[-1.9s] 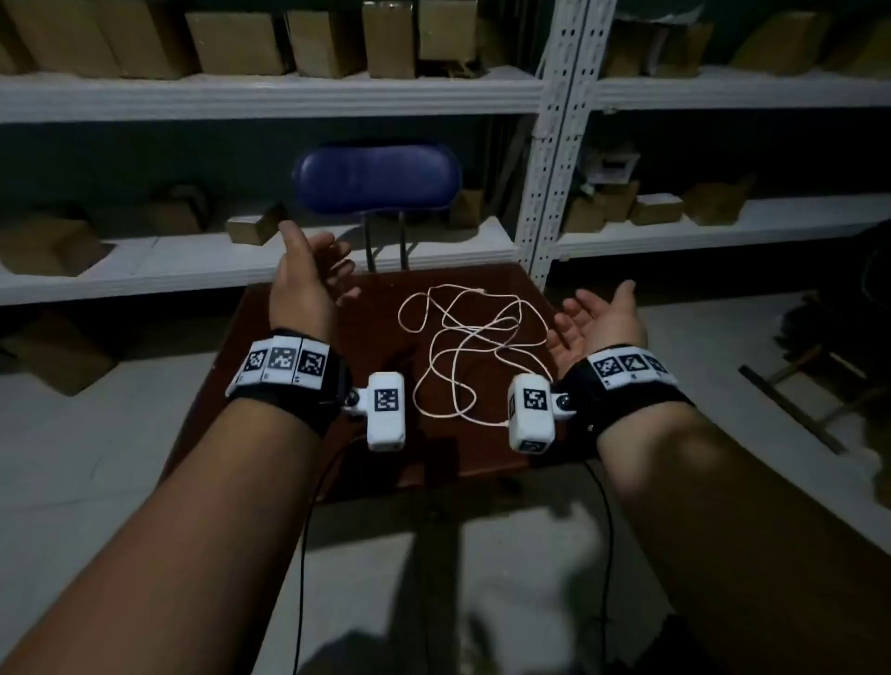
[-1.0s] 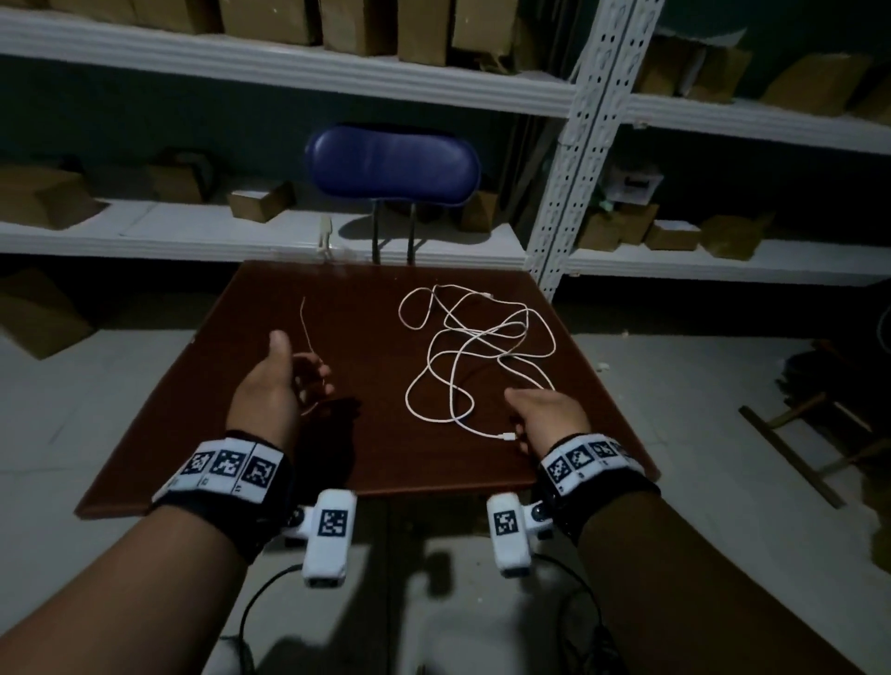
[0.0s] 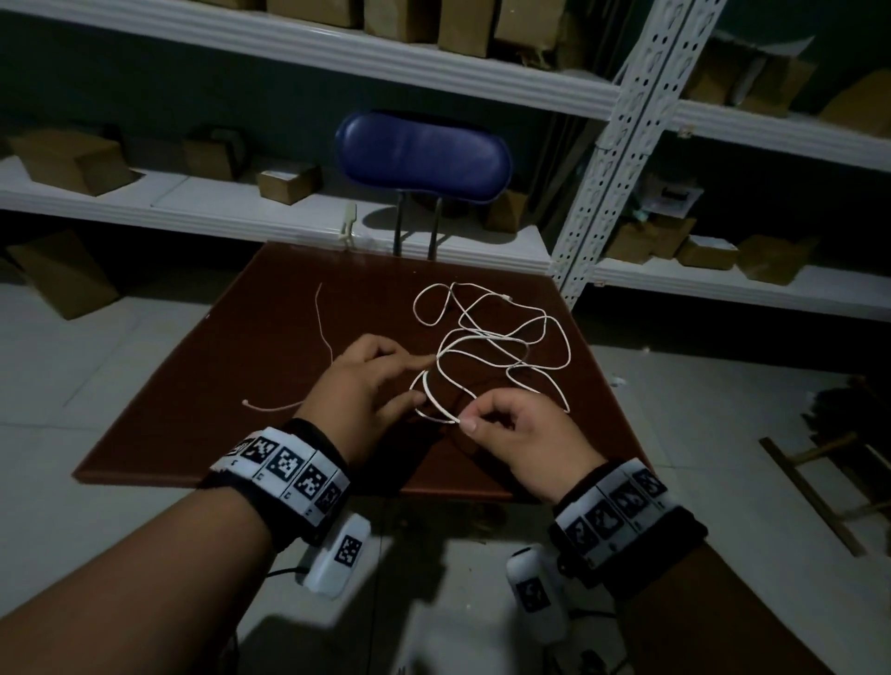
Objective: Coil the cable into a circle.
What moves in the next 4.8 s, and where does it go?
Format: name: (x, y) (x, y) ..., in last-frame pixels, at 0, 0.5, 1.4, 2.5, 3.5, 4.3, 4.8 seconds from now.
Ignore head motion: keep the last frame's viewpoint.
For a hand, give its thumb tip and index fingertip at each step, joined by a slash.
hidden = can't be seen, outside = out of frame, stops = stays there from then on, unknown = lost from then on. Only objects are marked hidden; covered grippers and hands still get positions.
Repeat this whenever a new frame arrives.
white cable: (484, 342) (468, 337) (476, 349) (477, 365) (451, 394) (446, 389) (440, 370)
left hand: (418, 399)/(437, 356) (408, 380)/(405, 385) (388, 399)/(383, 408) (413, 466)/(458, 402) (402, 405)/(412, 401) (400, 405)/(406, 407) (385, 383)/(389, 385)
right hand: (459, 421)/(459, 427) (469, 387)/(473, 382) (461, 385)/(449, 389) (448, 434)/(435, 457) (450, 410)/(443, 418) (448, 402)/(442, 420) (475, 383)/(465, 407)

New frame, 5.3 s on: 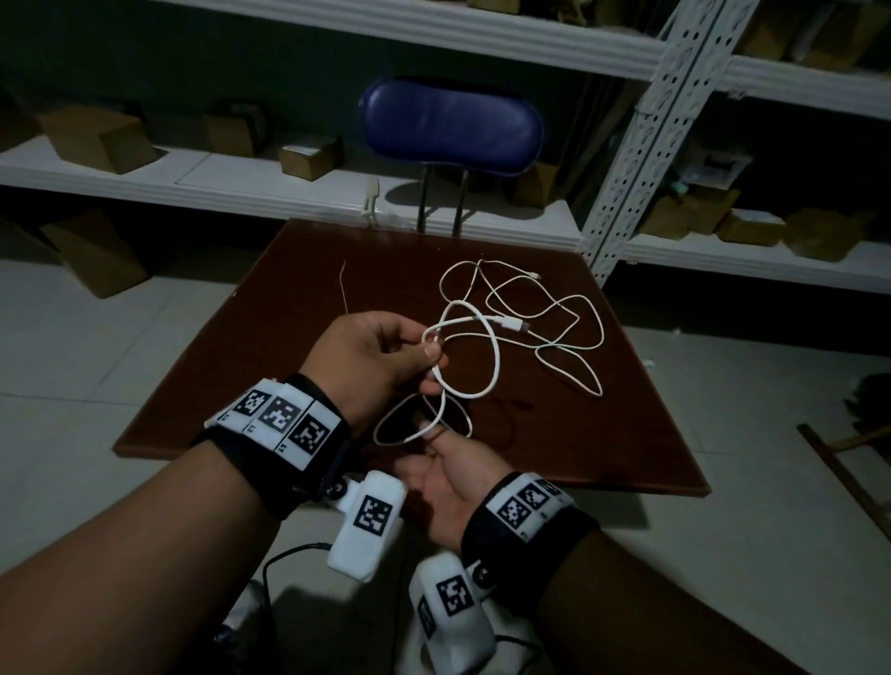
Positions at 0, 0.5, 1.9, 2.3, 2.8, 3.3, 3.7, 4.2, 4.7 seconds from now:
white cable: (487, 334) (469, 343) (467, 362) (459, 379) (466, 372) (471, 369) (475, 372) (494, 363) (507, 364)
left hand: (435, 352)/(438, 354) (386, 348)/(388, 355) (407, 407)/(442, 352) (418, 407)/(420, 400) (419, 374)/(416, 381) (420, 385)/(420, 391) (339, 347)/(339, 364) (374, 362)/(369, 380) (394, 390)/(386, 409)
right hand: (396, 414)/(361, 441) (460, 389)/(456, 373) (452, 421)/(444, 404) (453, 421)/(446, 404) (500, 367)/(481, 390) (477, 369)/(472, 383) (619, 354)/(607, 379) (481, 387)/(468, 414) (471, 396)/(447, 398)

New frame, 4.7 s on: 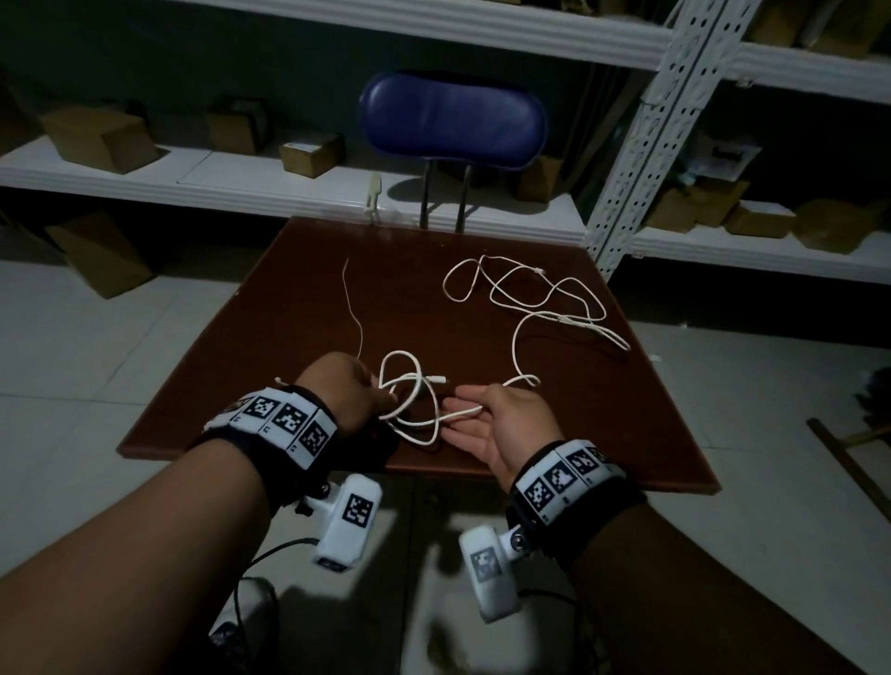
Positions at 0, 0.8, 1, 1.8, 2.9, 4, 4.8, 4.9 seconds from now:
white cable: (512, 362) (502, 389) (497, 390) (479, 393) (459, 397) (458, 385) (448, 385) (446, 395)
left hand: (398, 389)/(390, 408) (401, 403)/(386, 416) (404, 408)/(392, 418) (423, 370)/(414, 402) (409, 374)/(408, 404) (401, 350)/(400, 382) (381, 335)/(390, 358) (382, 335)/(389, 359)
right hand: (476, 394)/(452, 396) (449, 369)/(431, 406) (426, 398)/(426, 417) (474, 399)/(462, 400) (533, 359)/(533, 387) (516, 365)/(510, 407) (481, 386)/(474, 380) (476, 393)/(471, 399)

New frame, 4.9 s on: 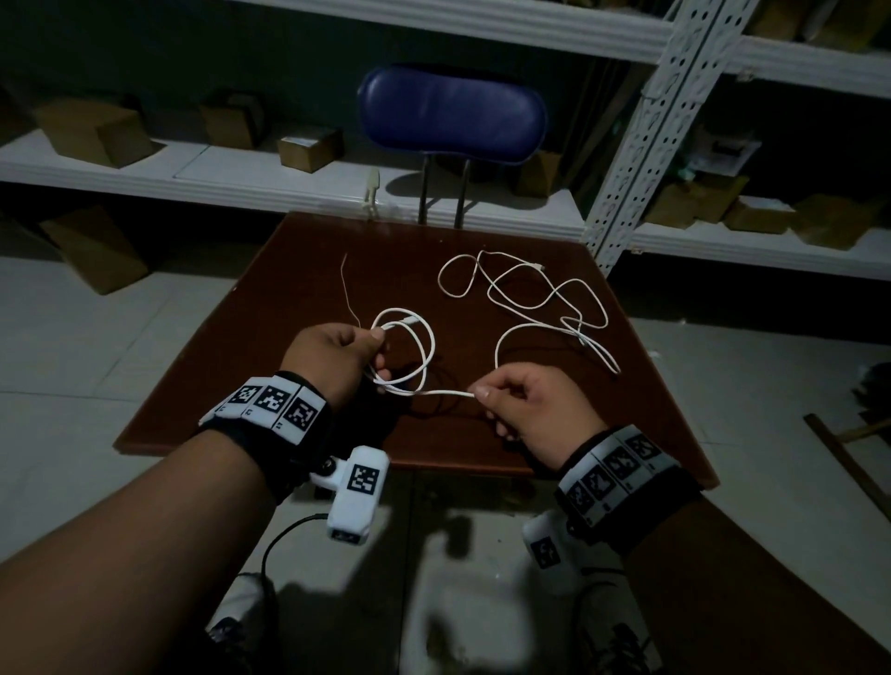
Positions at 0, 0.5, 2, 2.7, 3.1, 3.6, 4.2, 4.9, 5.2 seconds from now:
white cable: (445, 390) (437, 373) (472, 395) (468, 393) (468, 396) (471, 397) (464, 390) (467, 350) (429, 341)
left hand: (381, 330)/(388, 354) (398, 348)/(396, 376) (431, 389)/(428, 411) (440, 394)/(431, 409) (445, 404)/(439, 410) (442, 428)/(453, 397) (437, 406)/(432, 397) (420, 343)/(406, 355) (367, 324)/(360, 340)
right hand: (476, 388)/(470, 394) (490, 397)/(478, 382) (484, 391)/(471, 365) (458, 412)/(451, 419) (454, 419)/(457, 433) (458, 429)/(469, 442) (457, 405)/(457, 419) (427, 419)/(439, 432) (546, 349)/(545, 379)

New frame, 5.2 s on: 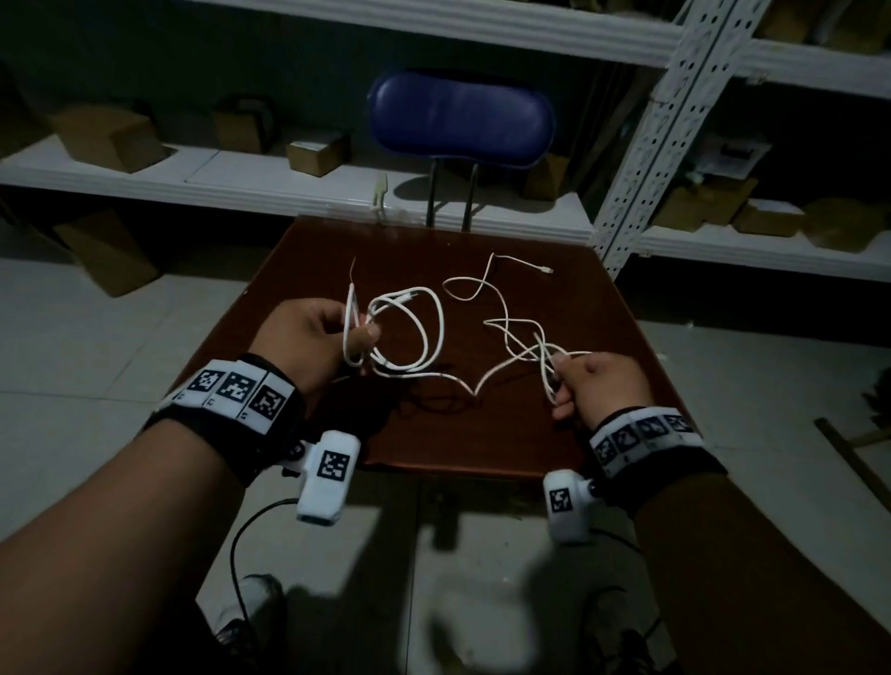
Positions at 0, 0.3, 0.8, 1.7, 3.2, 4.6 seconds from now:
white cable: (440, 345) (432, 346) (454, 339) (457, 372) (475, 387) (489, 416)
left hand: (379, 328)/(372, 345) (369, 330)/(362, 346) (396, 337)/(390, 355) (396, 378)/(392, 383) (431, 377)/(433, 399) (439, 379)/(445, 363)
right hand: (556, 353)/(555, 383) (567, 368)/(560, 385) (456, 381)/(430, 421) (445, 373)/(430, 391) (460, 412)/(468, 387) (465, 429)/(484, 452)

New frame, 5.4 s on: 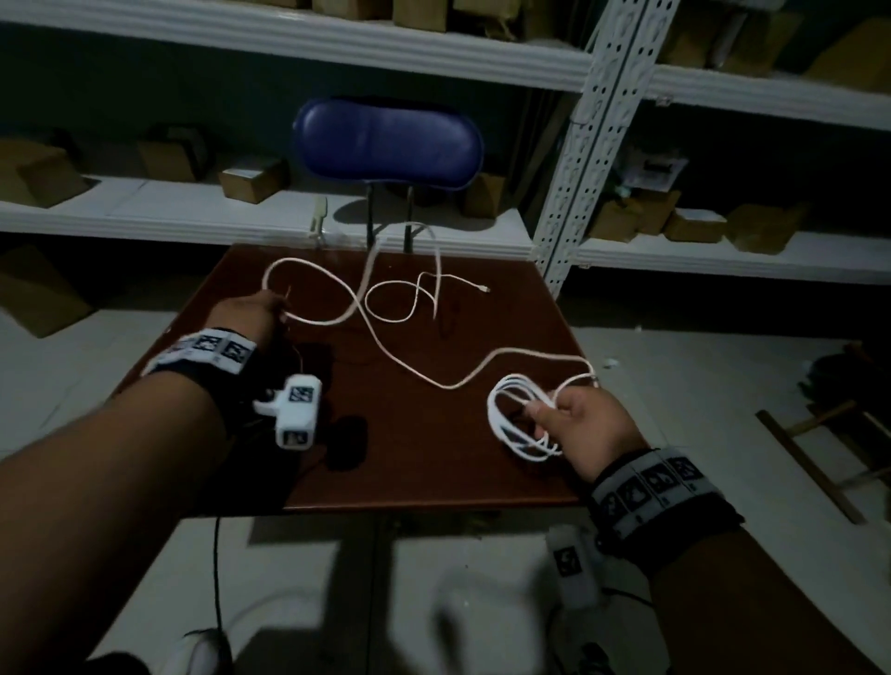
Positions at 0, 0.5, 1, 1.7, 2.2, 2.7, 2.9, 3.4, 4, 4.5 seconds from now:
white cable: (496, 392) (477, 391) (474, 443) (494, 385) (468, 397) (449, 423) (449, 404) (426, 412) (407, 432) (412, 418)
left hand: (292, 320)/(280, 310) (307, 331)/(302, 333) (450, 366)/(482, 329) (347, 323)/(337, 334) (372, 359)/(380, 337) (450, 403)/(452, 392) (427, 403)/(418, 407) (402, 432)/(392, 437) (402, 425)/(394, 413) (402, 396)/(400, 428)
right hand: (528, 401)/(540, 435) (508, 401)/(519, 434) (459, 455)/(480, 478) (522, 388)/(531, 419) (506, 390)/(508, 413) (474, 422)/(479, 436) (486, 398)/(483, 409) (457, 407)/(453, 417) (425, 433)/(430, 448) (444, 389)/(448, 398)

